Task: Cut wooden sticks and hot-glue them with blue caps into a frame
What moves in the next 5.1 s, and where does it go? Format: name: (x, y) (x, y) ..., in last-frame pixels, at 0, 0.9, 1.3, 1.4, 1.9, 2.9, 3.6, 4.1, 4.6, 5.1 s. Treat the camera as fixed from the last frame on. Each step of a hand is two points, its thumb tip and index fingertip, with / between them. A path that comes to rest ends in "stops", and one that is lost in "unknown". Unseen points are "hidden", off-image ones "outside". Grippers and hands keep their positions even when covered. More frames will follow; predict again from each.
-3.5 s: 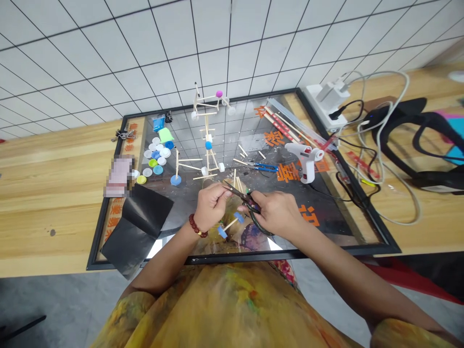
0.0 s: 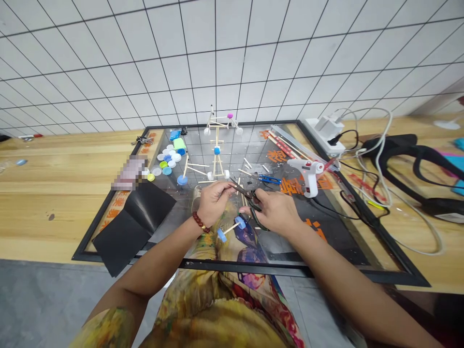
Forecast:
black scissors: (249, 197) (251, 202) (260, 194) (255, 195) (253, 197) (265, 184) (267, 189) (267, 187) (274, 190) (284, 194)
short wooden stick: (231, 189) (237, 194) (234, 187) (234, 187) (236, 191) (226, 181) (213, 190) (198, 171) (215, 184) (258, 175)
left hand: (233, 188)/(238, 190) (236, 194)/(242, 196) (238, 189)/(240, 191) (235, 188)/(238, 189) (235, 191)/(241, 193) (232, 180)/(231, 182) (209, 166)/(218, 173) (187, 153)/(193, 156) (216, 175)/(213, 172) (202, 185)/(204, 184)
right hand: (243, 205)/(258, 204) (247, 203)/(257, 203) (252, 196)/(266, 199) (249, 199)/(264, 199) (245, 204)/(260, 200) (261, 188)/(276, 193) (265, 194)/(278, 195) (273, 190)/(284, 193) (223, 193)/(225, 188) (252, 177)/(260, 175)

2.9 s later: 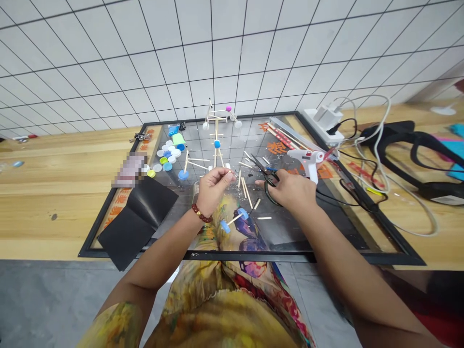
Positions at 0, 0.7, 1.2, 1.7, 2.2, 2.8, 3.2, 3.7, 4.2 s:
black scissors: (266, 175) (268, 180) (268, 179) (275, 181) (285, 184) stops
short wooden stick: (228, 173) (215, 183) (199, 165) (216, 177) (259, 167) (250, 172) (238, 181) stops
short wooden stick: (210, 175) (210, 175) (210, 175) (210, 175) (210, 175) (212, 186) (229, 184) (234, 185) (233, 186)
left hand: (234, 172)/(232, 175) (209, 159)/(219, 166) (188, 147)/(194, 150) (218, 168)/(214, 165) (203, 179)/(205, 178) (205, 186)/(208, 185) (234, 185)/(230, 187) (239, 185)/(236, 188) (240, 185)/(237, 189)
right hand: (262, 180)/(277, 184) (266, 185)/(279, 187) (273, 182)/(284, 184) (224, 185)/(227, 181) (253, 168)/(261, 166) (245, 175)/(252, 173) (234, 187)/(238, 184) (231, 188)/(235, 184) (233, 192)/(237, 185)

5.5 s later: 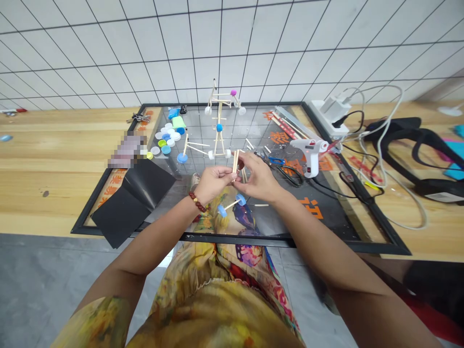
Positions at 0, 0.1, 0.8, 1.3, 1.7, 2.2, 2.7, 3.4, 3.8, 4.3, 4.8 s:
short wooden stick: (236, 164) (236, 164) (222, 152) (228, 164) (225, 175) stops
short wooden stick: (234, 164) (234, 164) (218, 152) (224, 161) (224, 163) (232, 163) (234, 169) (237, 168) (238, 168) (210, 141) (204, 140)
short wooden stick: hidden hidden (244, 175) (243, 170) (247, 159) (237, 164) (235, 168) (239, 172) (240, 169) (256, 178) hidden
left hand: (242, 173)/(238, 176) (242, 175)/(239, 176) (227, 163)/(223, 162) (226, 172)/(224, 171) (220, 170)/(220, 172) (237, 170)/(237, 173) (238, 173)/(237, 177) (243, 174)/(241, 178) (241, 173)/(239, 177) (218, 148)/(215, 150) (211, 149)/(208, 150)
right hand: (235, 179)/(228, 155) (233, 180)/(227, 155) (255, 159)/(257, 156) (246, 179)/(249, 180) (247, 170)/(249, 171) (232, 173)/(237, 171) (234, 171)/(236, 168) (235, 170)/(236, 169) (240, 164)/(242, 166) (254, 167)/(256, 160) (229, 165)/(229, 167)

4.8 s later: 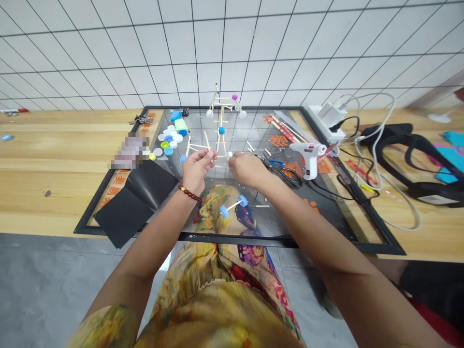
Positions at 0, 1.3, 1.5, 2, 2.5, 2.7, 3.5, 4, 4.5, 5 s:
short wooden stick: (220, 167) (224, 160) (225, 159) (230, 163) (238, 175) (235, 177) (232, 177) (232, 176) (225, 168) (218, 168)
short wooden stick: (207, 142) (221, 160) (223, 159) (228, 163) (236, 175) (233, 177) (231, 177) (230, 176) (224, 168) (216, 168)
left hand: (215, 151)/(211, 152) (233, 162)/(230, 167) (235, 164)/(232, 169) (241, 170)/(234, 173) (246, 173)/(244, 177) (245, 173)/(240, 178) (241, 174)/(239, 177) (239, 173)/(237, 171) (222, 162)/(230, 164) (217, 157)/(218, 157)
right hand: (231, 167)/(230, 168) (225, 180)/(224, 154) (230, 174)/(227, 149) (229, 174)/(227, 155) (233, 165)/(237, 164) (231, 166)/(234, 166) (234, 165)/(228, 164) (234, 160)/(234, 165) (226, 184)/(220, 187) (223, 183)/(220, 162)

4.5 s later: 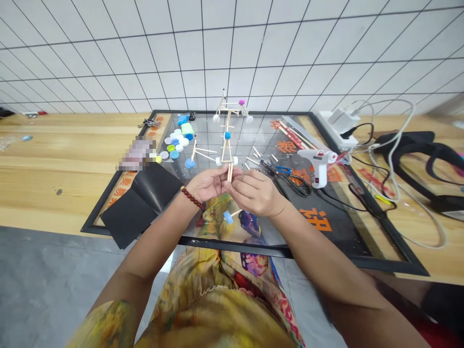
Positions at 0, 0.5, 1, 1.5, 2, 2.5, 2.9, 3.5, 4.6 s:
black scissors: (283, 177) (283, 177) (283, 177) (276, 180) (283, 166) (268, 161) (257, 173) (253, 175) (253, 182)
left hand: (228, 167)/(236, 169) (223, 162)/(224, 162) (229, 164)/(230, 164) (236, 165)/(234, 167) (237, 166)/(236, 163) (229, 162)/(228, 162) (235, 166)/(234, 165) (238, 175)/(243, 175) (233, 181)/(242, 183)
right hand: (230, 190)/(225, 192) (228, 189)/(225, 167) (231, 188)/(229, 165) (279, 185)/(285, 180) (286, 174)/(288, 163) (267, 167)/(267, 165) (251, 181)/(262, 171) (245, 186)/(255, 174) (247, 187)/(256, 183)

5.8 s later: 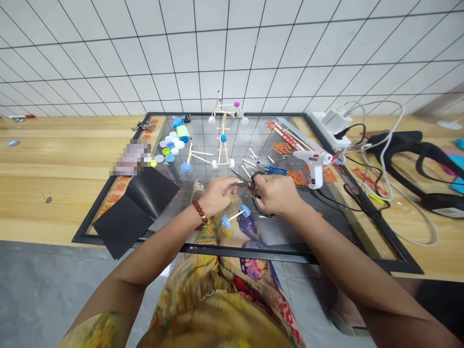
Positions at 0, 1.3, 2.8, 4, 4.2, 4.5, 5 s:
short wooden stick: (237, 184) (230, 174) (239, 182) (233, 179) (236, 179) (232, 175) (233, 175)
left hand: (232, 188)/(237, 194) (238, 175)/(235, 181) (235, 184)/(236, 193) (233, 182)/(235, 189) (234, 183)/(238, 189) (234, 176)/(231, 189) (233, 178)/(230, 190)

